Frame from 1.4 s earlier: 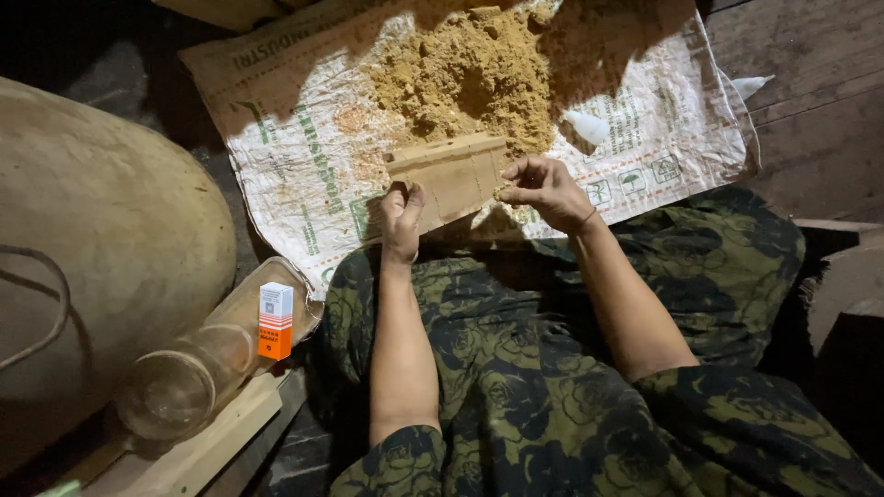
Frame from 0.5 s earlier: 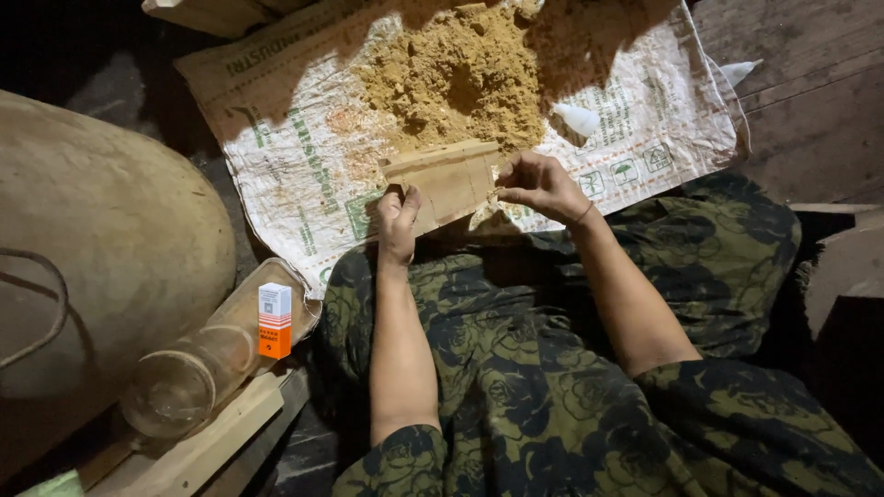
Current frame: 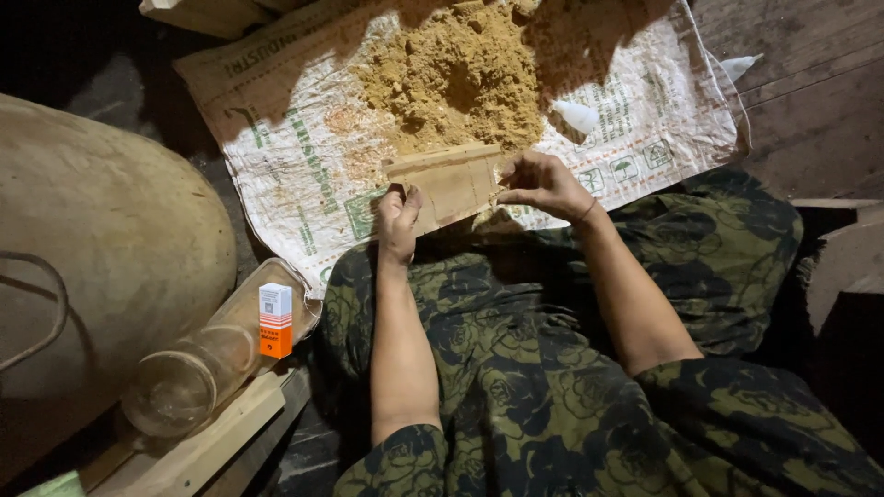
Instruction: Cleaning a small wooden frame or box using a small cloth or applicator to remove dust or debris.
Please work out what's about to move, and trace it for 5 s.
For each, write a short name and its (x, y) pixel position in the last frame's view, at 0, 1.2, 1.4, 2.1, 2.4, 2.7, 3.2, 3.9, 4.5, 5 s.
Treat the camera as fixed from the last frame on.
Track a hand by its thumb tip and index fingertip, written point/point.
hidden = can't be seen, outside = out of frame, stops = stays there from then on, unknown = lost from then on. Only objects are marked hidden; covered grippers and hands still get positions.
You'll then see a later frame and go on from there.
small wooden box: (446, 186) (450, 185) (447, 184) (451, 180) (451, 180) (450, 180) (451, 180) (453, 181) (460, 176) (458, 176)
left hand: (415, 190)/(418, 202) (414, 191)/(416, 204) (411, 192)/(415, 204) (416, 187)/(416, 208) (415, 185)/(416, 206) (417, 185)/(419, 206) (419, 187)/(421, 204) (422, 189)/(427, 203) (420, 188)/(426, 203) (422, 189)/(425, 181)
right hand: (492, 204)/(499, 178) (483, 202)/(503, 166) (488, 192)/(505, 167) (525, 136)/(528, 133) (519, 141)/(525, 144) (480, 202)/(487, 196) (481, 191)/(506, 166) (474, 204)/(495, 165) (528, 144)/(534, 133) (515, 160)/(519, 167)

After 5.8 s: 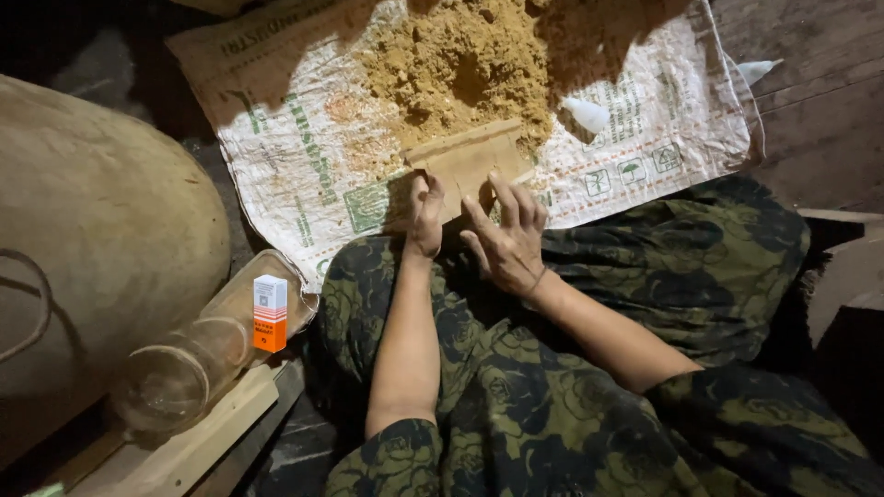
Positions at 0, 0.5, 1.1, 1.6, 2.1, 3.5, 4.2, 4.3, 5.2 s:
left hand: (436, 182)/(423, 161) (439, 186)/(437, 167) (412, 176)/(419, 159) (421, 173)/(422, 152) (423, 173)/(429, 153) (403, 173)/(409, 158) (417, 179)/(426, 160) stops
right hand: (460, 228)/(465, 196) (462, 231)/(465, 199) (523, 128)/(528, 117) (520, 150)/(525, 163) (456, 229)/(455, 203) (529, 121)/(531, 117) (452, 200)/(447, 204) (451, 214)/(442, 210) (458, 223)/(438, 217)

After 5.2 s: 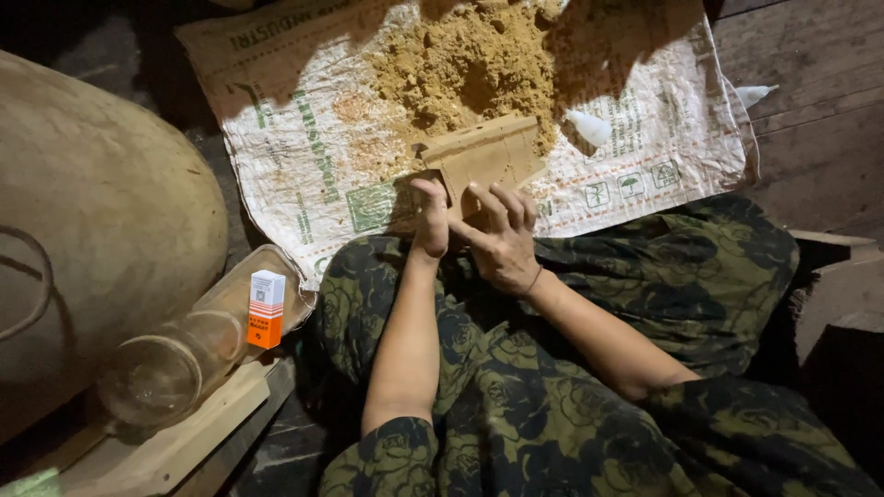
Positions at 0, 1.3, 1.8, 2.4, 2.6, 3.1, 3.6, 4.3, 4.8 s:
small wooden box: (482, 162) (477, 168) (482, 168) (477, 170) (474, 173) (477, 183) (473, 178) (466, 177) (464, 178)
left hand: (428, 178)/(442, 162) (436, 170)/(431, 147) (425, 182)/(423, 162) (412, 187)/(432, 152) (402, 191)/(422, 161) (402, 188)/(416, 164) (403, 187)/(416, 164) (393, 185)/(409, 161) (390, 186)/(409, 162)
right hand: (464, 227)/(445, 219) (502, 211)/(478, 203) (483, 216)/(464, 207) (515, 211)/(484, 205) (518, 196)/(492, 187) (512, 208)/(537, 152) (513, 188)/(515, 163) (545, 147)/(545, 143) (537, 146)/(543, 144)

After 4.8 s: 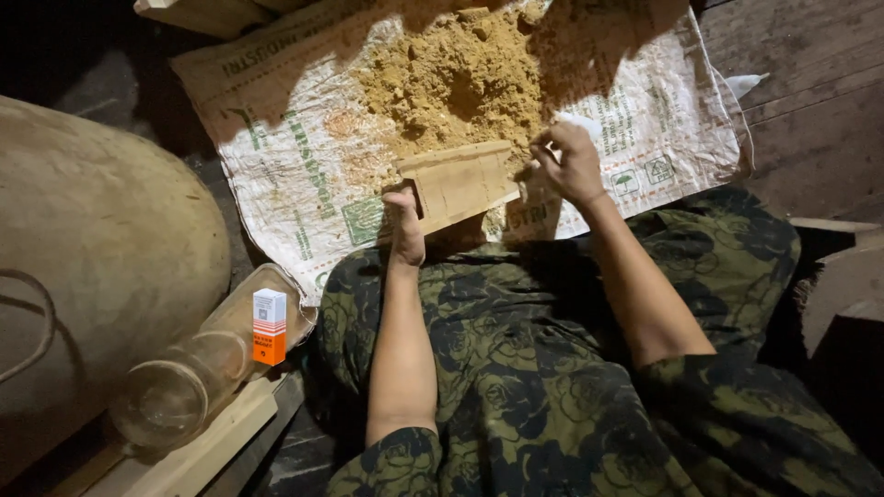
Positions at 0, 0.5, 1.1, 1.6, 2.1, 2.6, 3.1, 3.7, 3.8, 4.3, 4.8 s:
left hand: (389, 197)/(407, 172) (398, 195)/(418, 184) (403, 195)/(414, 178) (401, 193)/(413, 177) (405, 196)/(416, 177) (407, 195)/(412, 178) (418, 199)/(407, 178) (417, 199)/(412, 177) (412, 197)/(412, 177) (402, 187)/(415, 174) (408, 187)/(410, 168)
right hand: (529, 147)/(535, 144) (506, 203)/(507, 189) (511, 193)/(521, 170) (508, 185)/(520, 163) (506, 189)/(518, 158) (500, 209)/(511, 170) (529, 150)/(525, 144) (505, 199)/(512, 195) (501, 202)/(507, 191) (493, 203)/(505, 180) (508, 153)/(517, 143)

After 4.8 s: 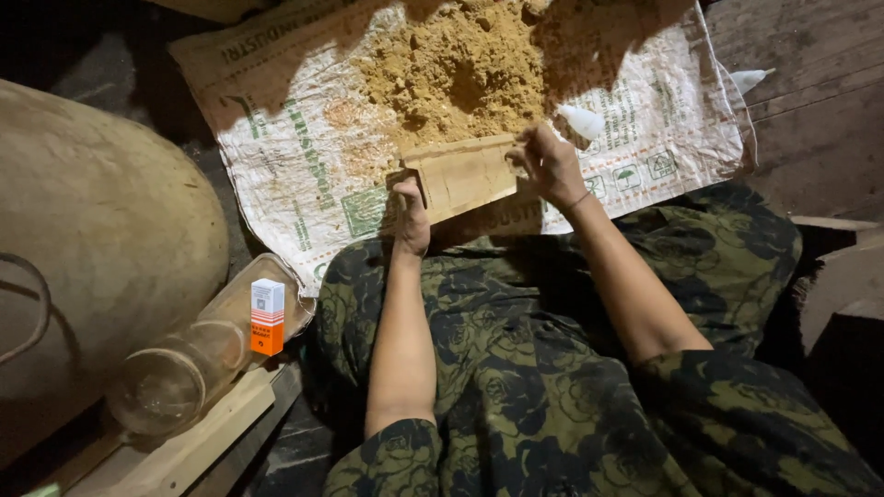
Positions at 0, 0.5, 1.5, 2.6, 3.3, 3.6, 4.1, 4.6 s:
right hand: (509, 148)/(518, 137) (520, 152)/(525, 143) (499, 195)/(483, 189) (475, 185)/(479, 157) (519, 146)/(523, 140) (532, 147)/(536, 149) (499, 207)/(489, 206) (505, 202)/(488, 199)

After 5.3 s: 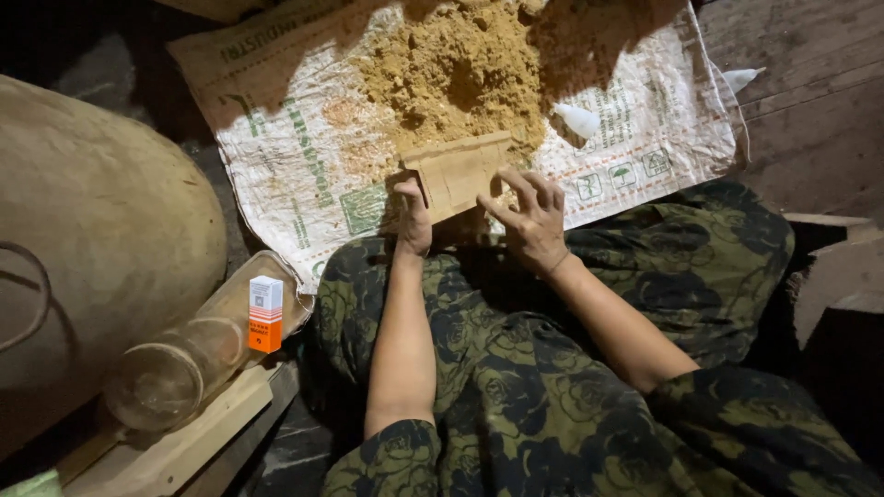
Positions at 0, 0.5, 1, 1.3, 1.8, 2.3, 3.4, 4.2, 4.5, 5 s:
small white glue bottle: (577, 120) (577, 120) (577, 152) (572, 164) (471, 237) (456, 244) (452, 246) (463, 240) (470, 238) (479, 232)
left hand: (403, 182)/(406, 163) (397, 184)/(410, 160) (402, 180)/(413, 161) (397, 183)/(407, 165) (396, 186)/(416, 158) (395, 192)/(418, 161) (395, 197)/(422, 167) (395, 194)/(413, 172) (385, 184)/(409, 163) (395, 195)/(409, 166)
right hand: (502, 200)/(478, 195) (555, 141)/(556, 117) (577, 165)/(586, 144) (552, 174)/(574, 159) (482, 239)/(476, 223) (469, 242)/(459, 231) (466, 243)/(457, 235) (469, 236)/(468, 231) (473, 233)/(473, 227) (481, 228)/(482, 224)

